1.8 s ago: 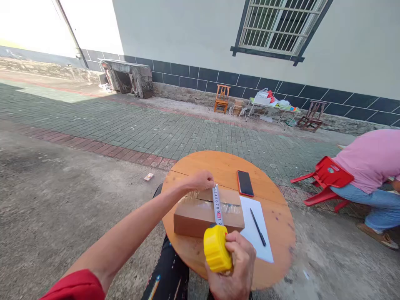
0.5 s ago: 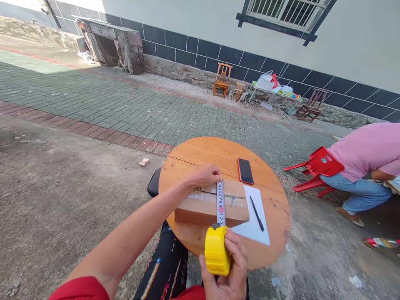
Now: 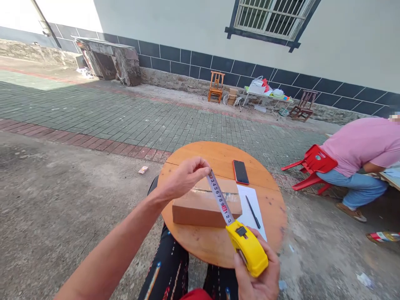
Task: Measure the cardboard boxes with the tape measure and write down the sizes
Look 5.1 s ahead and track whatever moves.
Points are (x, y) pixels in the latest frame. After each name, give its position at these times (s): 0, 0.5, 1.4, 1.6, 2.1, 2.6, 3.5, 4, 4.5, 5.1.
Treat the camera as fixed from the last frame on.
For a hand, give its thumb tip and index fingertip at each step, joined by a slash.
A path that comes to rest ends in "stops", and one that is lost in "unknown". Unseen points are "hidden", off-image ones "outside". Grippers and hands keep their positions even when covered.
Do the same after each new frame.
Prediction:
yellow tape measure: (248, 248) (248, 273) (223, 189) (217, 195) (215, 206) (211, 213) (206, 225) (212, 233) (208, 227) (227, 217)
left hand: (211, 170)/(209, 175) (208, 220)/(209, 223) (214, 154)/(208, 159) (215, 155)/(210, 158) (206, 162)/(203, 167) (206, 167)/(206, 171) (204, 167)/(205, 171) (204, 166)/(203, 171) (204, 167)/(200, 170) (202, 160)/(203, 165)

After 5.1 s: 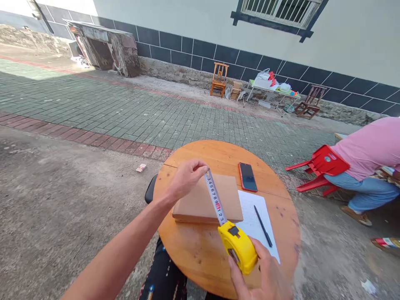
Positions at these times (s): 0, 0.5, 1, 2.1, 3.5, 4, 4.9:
yellow tape measure: (238, 247) (228, 219) (211, 190) (199, 182) stops
black pen: (263, 226) (263, 226) (263, 226) (264, 223) (276, 250) (262, 237) (260, 236)
left hand: (208, 169)/(208, 175) (180, 264)/(187, 246) (175, 262)/(179, 249) (208, 281)/(211, 269) (243, 270)/(249, 253) (236, 251)/(243, 244) (236, 248)/(242, 242)
right hand: (235, 252)/(248, 237) (233, 227)/(236, 217) (229, 209)/(218, 192) (271, 231)/(268, 231) (262, 236)/(257, 235) (249, 224)/(245, 228) (247, 223)/(243, 227)

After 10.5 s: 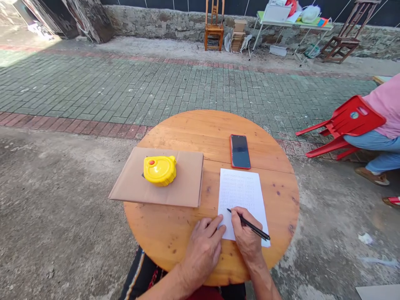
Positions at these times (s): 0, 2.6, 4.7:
black pen: (249, 224) (250, 216) (250, 216)
left hand: (214, 237)/(226, 228) outside/(161, 298) (159, 291)/(169, 284)
right hand: (235, 211)/(231, 213) outside unknown

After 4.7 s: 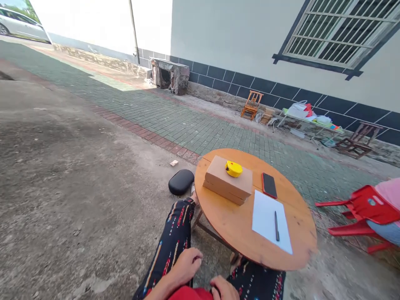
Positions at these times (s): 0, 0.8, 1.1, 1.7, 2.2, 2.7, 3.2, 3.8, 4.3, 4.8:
yellow tape measure: (234, 168) (234, 168) (234, 168) (234, 168) (255, 177) (283, 190) (281, 216) (282, 242) (275, 240) (289, 185)
brown cardboard box: (228, 181) (228, 182) (231, 190) (233, 191) (233, 190) (238, 184) (239, 190) stops
left hand: (198, 262)/(204, 263) (206, 176)/(209, 174) (207, 187)/(207, 185) (211, 187)/(212, 186) (212, 185)/(213, 185) (222, 181)/(220, 173) (218, 194)/(214, 184) (252, 226)/(242, 233) (243, 221)/(231, 226) (231, 162)/(222, 168)

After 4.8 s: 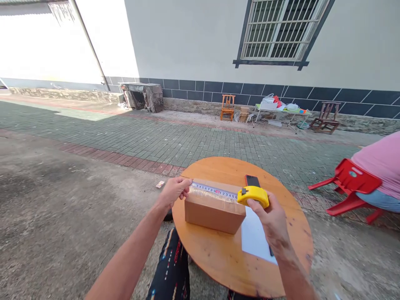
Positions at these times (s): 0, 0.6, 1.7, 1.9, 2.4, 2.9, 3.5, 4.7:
yellow tape measure: (253, 197) (260, 183) (260, 181) (261, 181) (256, 196) (226, 215) (205, 215) (233, 255)
left hand: (195, 181)/(188, 190) (196, 179)/(189, 185) (196, 179)/(190, 187) (196, 180)/(190, 187) (199, 171)/(195, 178) (224, 181)/(217, 183) (221, 186)/(219, 190) (195, 207)/(197, 209)
right hand: (249, 199)/(254, 192) (255, 189)/(259, 187) (257, 191)/(259, 190) (256, 191)/(259, 189) (244, 218)/(253, 210) (221, 229)/(235, 222) (210, 237)/(225, 223) (238, 274)/(237, 256)

